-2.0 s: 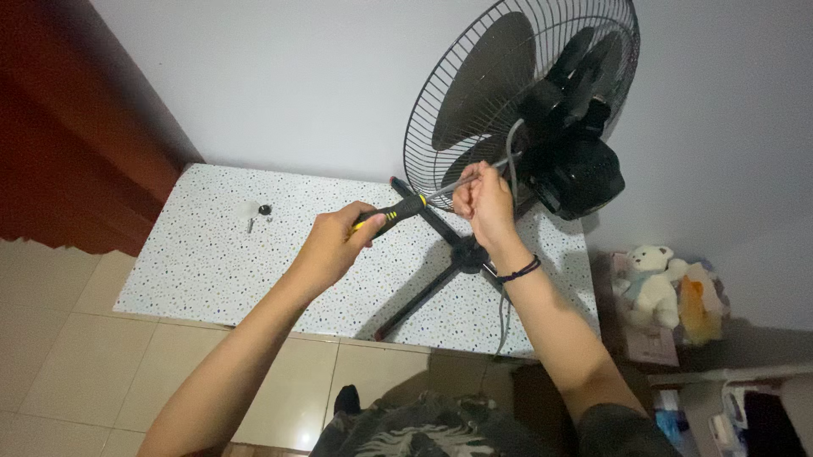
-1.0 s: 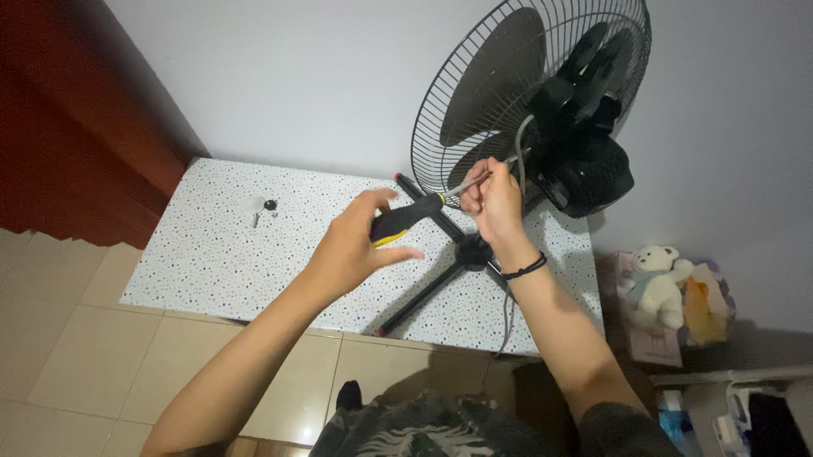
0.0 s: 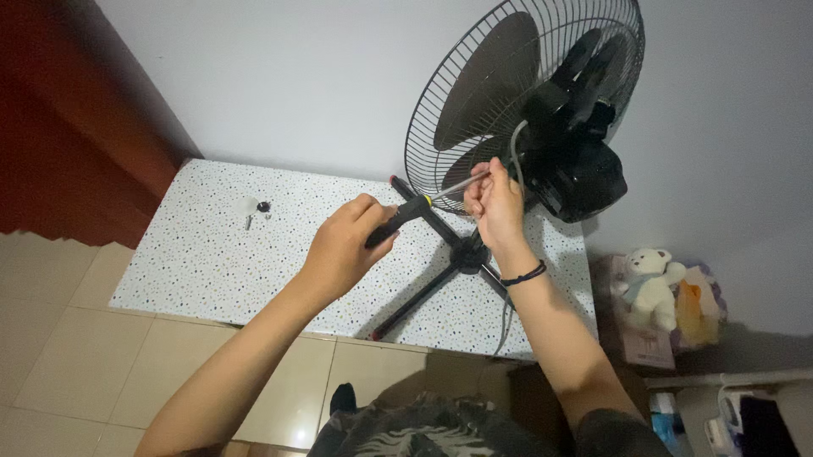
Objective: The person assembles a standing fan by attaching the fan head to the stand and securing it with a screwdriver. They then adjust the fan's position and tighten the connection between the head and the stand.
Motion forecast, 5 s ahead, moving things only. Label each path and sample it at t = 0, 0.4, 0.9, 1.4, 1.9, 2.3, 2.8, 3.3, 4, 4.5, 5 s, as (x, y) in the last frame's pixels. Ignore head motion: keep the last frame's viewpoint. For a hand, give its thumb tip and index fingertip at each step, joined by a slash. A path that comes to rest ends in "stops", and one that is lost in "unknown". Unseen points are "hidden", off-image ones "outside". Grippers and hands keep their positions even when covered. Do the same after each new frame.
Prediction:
black and yellow screwdriver: (419, 206) (418, 208) (419, 205) (437, 213) (433, 205) (431, 205) (433, 212) (437, 203) (437, 211) stops
left hand: (396, 239)/(393, 212) (397, 232)/(387, 209) (401, 230)/(391, 208) (405, 241)/(417, 223) (412, 233)/(406, 211) (396, 239)/(412, 214) (418, 240)/(408, 219) (412, 231)/(420, 227) (420, 241)/(416, 224) (411, 239)/(418, 221) (418, 238)/(418, 220)

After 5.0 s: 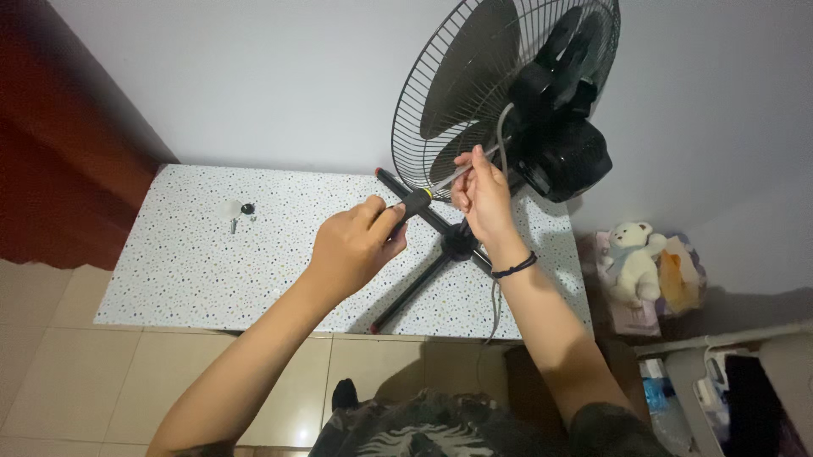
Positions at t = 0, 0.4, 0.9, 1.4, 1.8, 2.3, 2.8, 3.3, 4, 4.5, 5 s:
black and yellow screwdriver: (419, 199) (416, 195) (425, 196) (423, 195) (375, 197) (344, 203) (347, 201) (351, 190) (246, 240) (246, 255) (250, 270)
small metal screw: hidden hidden hidden hidden hidden (478, 181) (480, 187) (481, 190) (375, 271) (376, 285) (383, 305)
left hand: (401, 228)/(399, 210) (400, 224)/(393, 204) (406, 225)/(404, 207) (404, 224)/(401, 205) (352, 223)/(344, 204) (314, 221)/(311, 201) (317, 216)/(316, 197) (318, 198)/(320, 182) (214, 242)/(222, 227) (214, 259)/(225, 237) (217, 274)/(236, 259)
right hand: (482, 146)/(458, 162) (558, 154)/(528, 165) (531, 143)/(536, 128) (527, 144)/(534, 130) (551, 169)/(542, 172) (478, 189)/(468, 191) (490, 189)/(478, 184) (489, 193)/(477, 203) (383, 274)/(375, 278) (382, 291)/(374, 291) (390, 309)/(387, 308)

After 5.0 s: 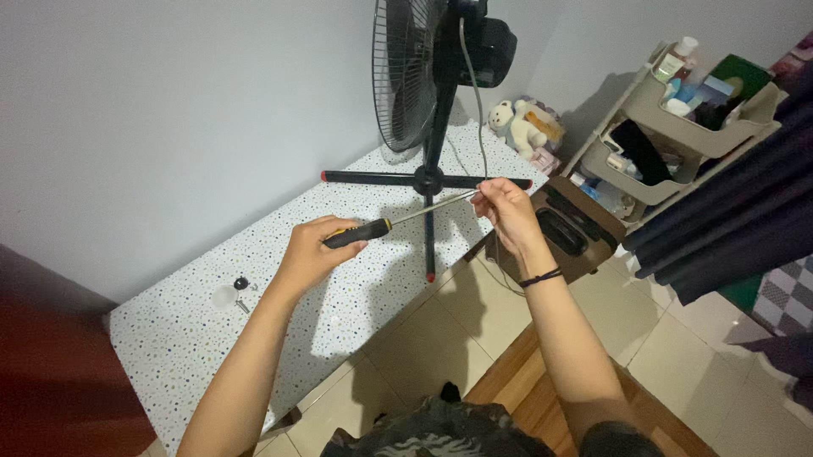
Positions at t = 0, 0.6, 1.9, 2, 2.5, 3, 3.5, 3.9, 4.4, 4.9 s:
black and yellow screwdriver: (384, 226) (344, 244) (306, 314) (302, 323) (237, 365) (181, 388) (197, 375) (209, 357) (220, 351) (222, 351)
small metal screw: (479, 189) (495, 210) (386, 236) (378, 244) (319, 281) (260, 313) (249, 311) (242, 311) (238, 323) (238, 323)
left hand: (363, 247)/(361, 231) (325, 265)/(323, 251) (307, 339)/(316, 338) (304, 351)/(314, 349) (257, 380)/(261, 378) (211, 395)/(198, 408) (216, 391)/(207, 395) (223, 374)/(220, 375) (236, 364)/(226, 368) (239, 363)/(228, 369)
right hand: (487, 185)/(482, 190) (502, 214)/(494, 212) (392, 230)/(388, 232) (383, 234)/(378, 235) (321, 269)/(320, 271) (257, 300)/(257, 302) (247, 311)/(250, 309) (242, 311)/(245, 310) (233, 304)/(240, 301) (231, 296)/(227, 285)

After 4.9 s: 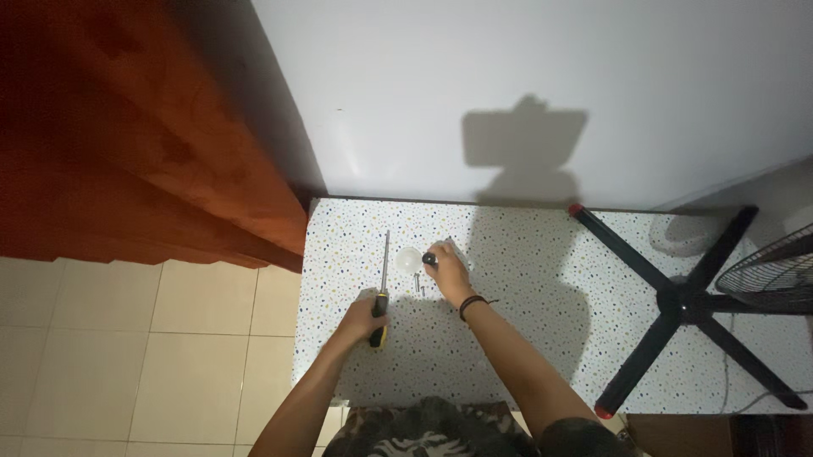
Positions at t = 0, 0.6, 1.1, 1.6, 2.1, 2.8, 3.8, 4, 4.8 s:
black and yellow screwdriver: (382, 297) (384, 298) (370, 284) stops
round black knob: (429, 258) (439, 267) (453, 300) (515, 365) outside outside outside outside outside
left hand: (389, 321)/(376, 314) (391, 320)/(368, 314) (394, 319)/(384, 320) (464, 355)/(456, 350) outside outside outside outside outside
right hand: (426, 266)/(430, 254) (433, 280)/(439, 263) (447, 314)/(456, 298) (513, 388)/(524, 373) outside outside outside outside outside

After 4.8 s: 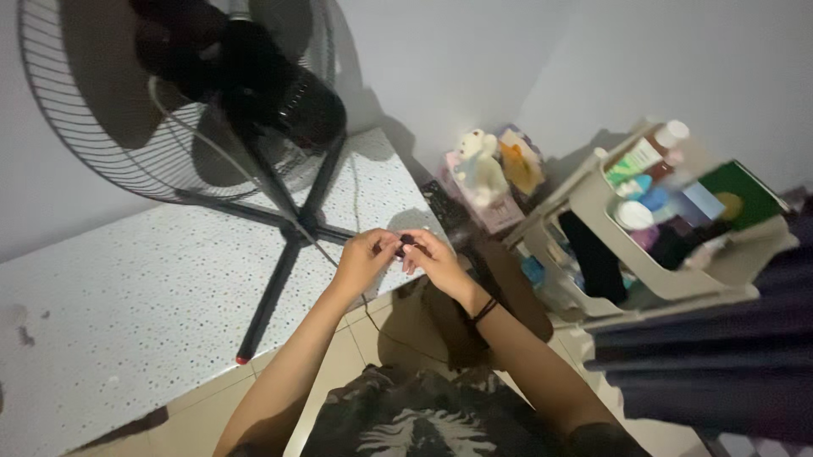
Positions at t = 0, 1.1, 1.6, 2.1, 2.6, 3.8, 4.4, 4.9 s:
round black knob: (405, 241) (279, 156) (276, 163) hidden hidden hidden hidden hidden
left hand: (397, 245)/(394, 242) (257, 178)/(244, 167) (252, 165)/(238, 157) (247, 159)/(224, 150) (247, 144)/(215, 124) (251, 157)/(217, 142) (283, 192)/(259, 186) (289, 204)/(276, 201)
right hand: (409, 250)/(401, 238) (290, 158)/(277, 157) (295, 164)/(280, 165) (293, 171)/(280, 167) (288, 168)/(272, 162) (286, 158)/(270, 157) (292, 175)/(280, 175) (293, 191)/(298, 202)

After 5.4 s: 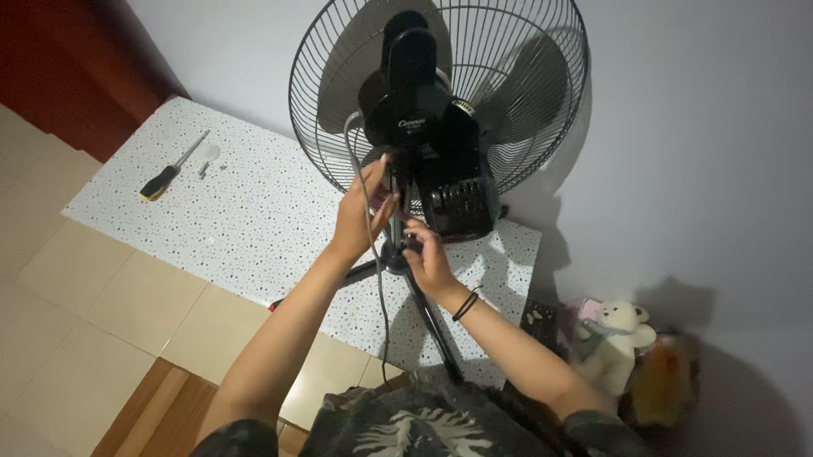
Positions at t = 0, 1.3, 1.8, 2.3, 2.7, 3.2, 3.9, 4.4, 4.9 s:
round black knob: (413, 242) (416, 228) hidden hidden hidden hidden hidden (414, 247) (432, 244)
left hand: (394, 199)/(383, 160) (360, 143)/(356, 131) (408, 195)/(405, 157) (409, 186)/(403, 171) (410, 186)/(408, 169) (401, 185)/(397, 178) (405, 188)/(405, 169) (390, 192)/(392, 154) (361, 129)/(284, 68)
right hand: (406, 250)/(410, 229) (415, 235)/(415, 223) (426, 218)/(417, 204) (415, 225)/(408, 213) (419, 217)/(411, 208) (399, 229)/(401, 214) (410, 235)/(402, 232) (404, 254)/(408, 234) (423, 254)/(424, 236)

